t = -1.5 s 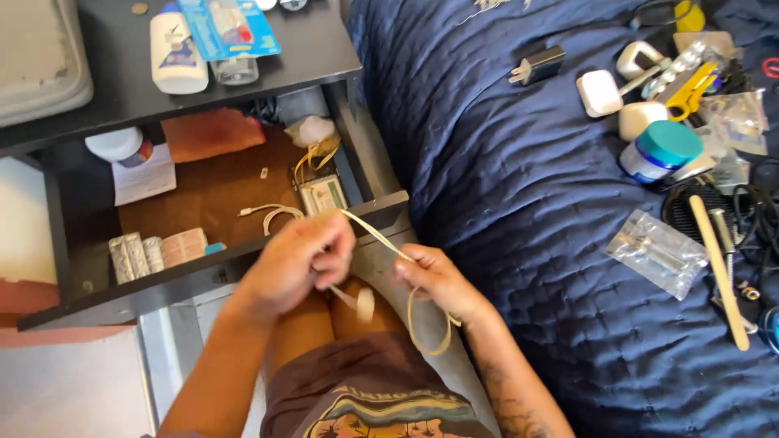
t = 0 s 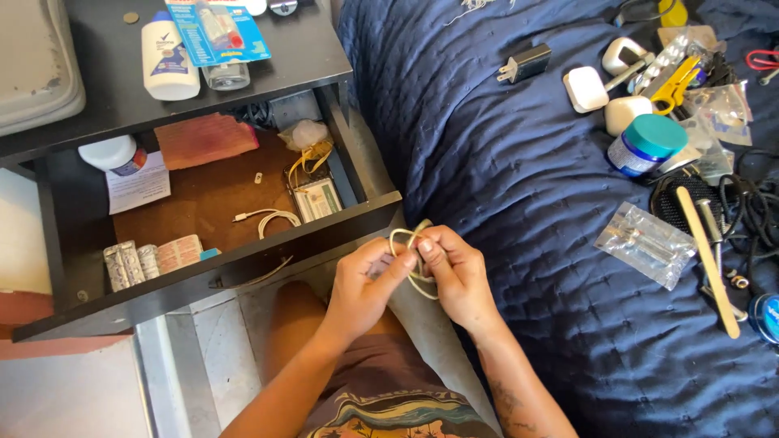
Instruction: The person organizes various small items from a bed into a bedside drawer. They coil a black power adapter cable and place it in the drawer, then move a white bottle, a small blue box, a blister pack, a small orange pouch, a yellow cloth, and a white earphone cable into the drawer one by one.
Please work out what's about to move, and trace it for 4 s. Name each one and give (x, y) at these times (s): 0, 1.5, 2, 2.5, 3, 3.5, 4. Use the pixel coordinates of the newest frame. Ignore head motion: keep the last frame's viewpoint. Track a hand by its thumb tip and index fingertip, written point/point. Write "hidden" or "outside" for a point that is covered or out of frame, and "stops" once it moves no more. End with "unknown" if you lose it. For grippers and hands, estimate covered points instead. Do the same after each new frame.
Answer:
white charging cable: (411, 255) (413, 271) (409, 266) (401, 269) (395, 277) (430, 285) (424, 263)
left hand: (412, 257)/(414, 257) (384, 274)/(412, 266) (371, 263)/(356, 260) (297, 222)/(304, 226) (183, 220)/(191, 231) (361, 292)/(366, 306) (386, 280)/(377, 281)
right hand: (425, 238)/(414, 245) (408, 292)/(426, 252) (442, 247)/(451, 260) (472, 281)/(487, 291) (563, 269)/(533, 300) (463, 249)/(497, 271) (473, 230)/(440, 224)

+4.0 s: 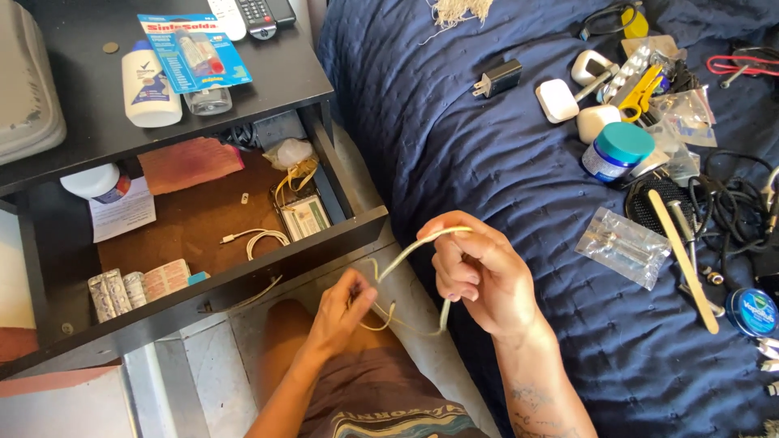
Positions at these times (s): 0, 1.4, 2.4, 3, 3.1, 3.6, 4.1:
white charging cable: (411, 274) (421, 274) (419, 277) (383, 311) (371, 299) (363, 297) (324, 248)
left hand: (376, 293)/(367, 294) (392, 271)/(391, 308) (376, 284)/(370, 310) (367, 293)/(375, 336) (345, 290)/(355, 335) (364, 282)/(362, 324) (314, 247)/(317, 286)
right hand: (455, 240)/(423, 236) (440, 245)/(445, 193) (445, 221)/(437, 234) (396, 293)/(403, 301) (388, 291)/(392, 305) (379, 293)/(390, 295) (333, 253)/(330, 260)

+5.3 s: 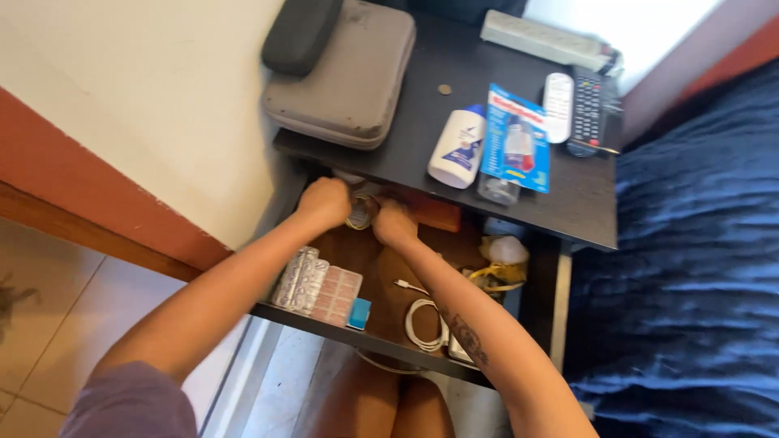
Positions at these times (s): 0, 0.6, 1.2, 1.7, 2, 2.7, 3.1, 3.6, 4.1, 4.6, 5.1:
white charging cable: (360, 212) (347, 216) (348, 219) (354, 212) (349, 213) (351, 211) (351, 213) (350, 212) (350, 211) (339, 208) (348, 223)
left hand: (347, 198)/(341, 199) (343, 190)/(341, 195) (333, 213)/(333, 217) (339, 218)/(341, 213) (336, 221)/(340, 207) (341, 219)/(344, 200) (340, 216)/(339, 196) (337, 214)/(333, 221) (341, 219)/(338, 227) (335, 227)/(338, 232) (329, 229)/(333, 234)
right hand: (367, 196)/(374, 201) (349, 207)/(364, 193) (351, 214)/(359, 199) (357, 214)/(360, 205) (354, 204)/(356, 195) (347, 182)/(361, 188) (348, 193)/(358, 197) (354, 230)/(356, 222) (364, 203)/(376, 205) (343, 198)/(355, 199) (350, 207)/(347, 200)

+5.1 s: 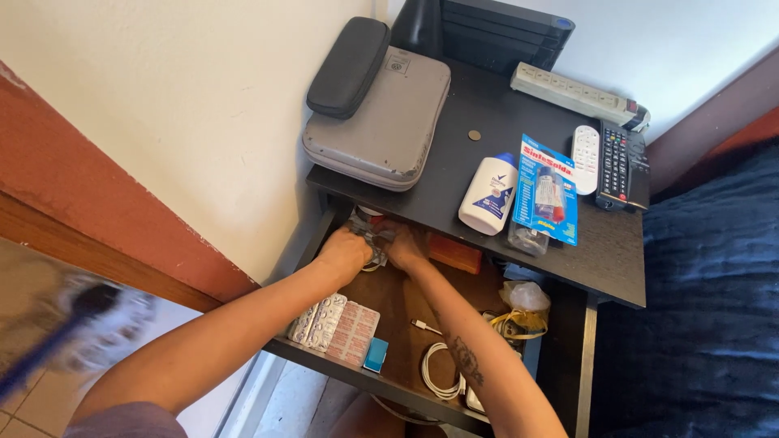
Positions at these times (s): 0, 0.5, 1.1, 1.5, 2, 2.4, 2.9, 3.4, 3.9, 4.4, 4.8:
white charging cable: (371, 253) (374, 240) (369, 252) (371, 253) (360, 258) (363, 260) (357, 254) (368, 237) (360, 248) (360, 225) (364, 233)
left hand: (352, 258)/(356, 263) (361, 250)/(362, 254) (356, 248)/(360, 244) (351, 250)/(359, 238) (348, 238)/(349, 237) (351, 244)/(348, 245) (356, 237)/(358, 230) (358, 243)/(354, 239) (363, 227)/(358, 222) (351, 246)/(350, 236) (354, 256)/(352, 250)
right hand: (375, 238)/(373, 230) (381, 230)/(386, 232) (377, 264)/(385, 252) (388, 271)/(390, 237) (373, 278)/(382, 243) (378, 272)/(379, 253) (371, 263)/(368, 248) (367, 257)/(369, 255) (366, 262)/(360, 250) (367, 258)/(361, 244) (397, 229)/(400, 221)

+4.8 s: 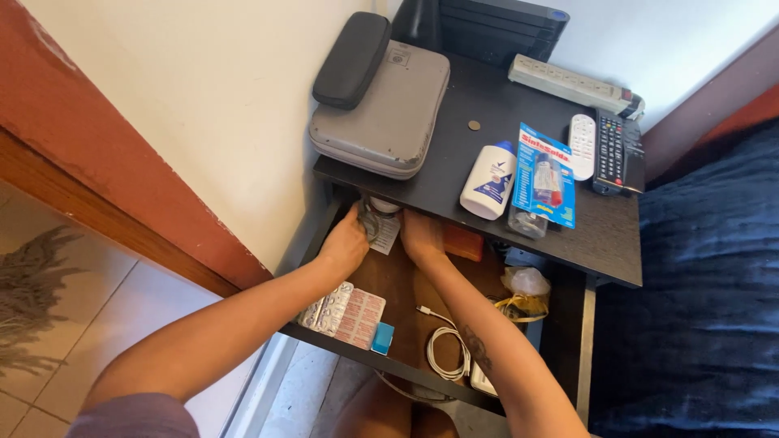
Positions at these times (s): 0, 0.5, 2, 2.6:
left hand: (359, 246)/(356, 241) (381, 270)/(382, 239) outside outside
right hand: (400, 221)/(403, 213) (400, 247)/(405, 228) outside outside

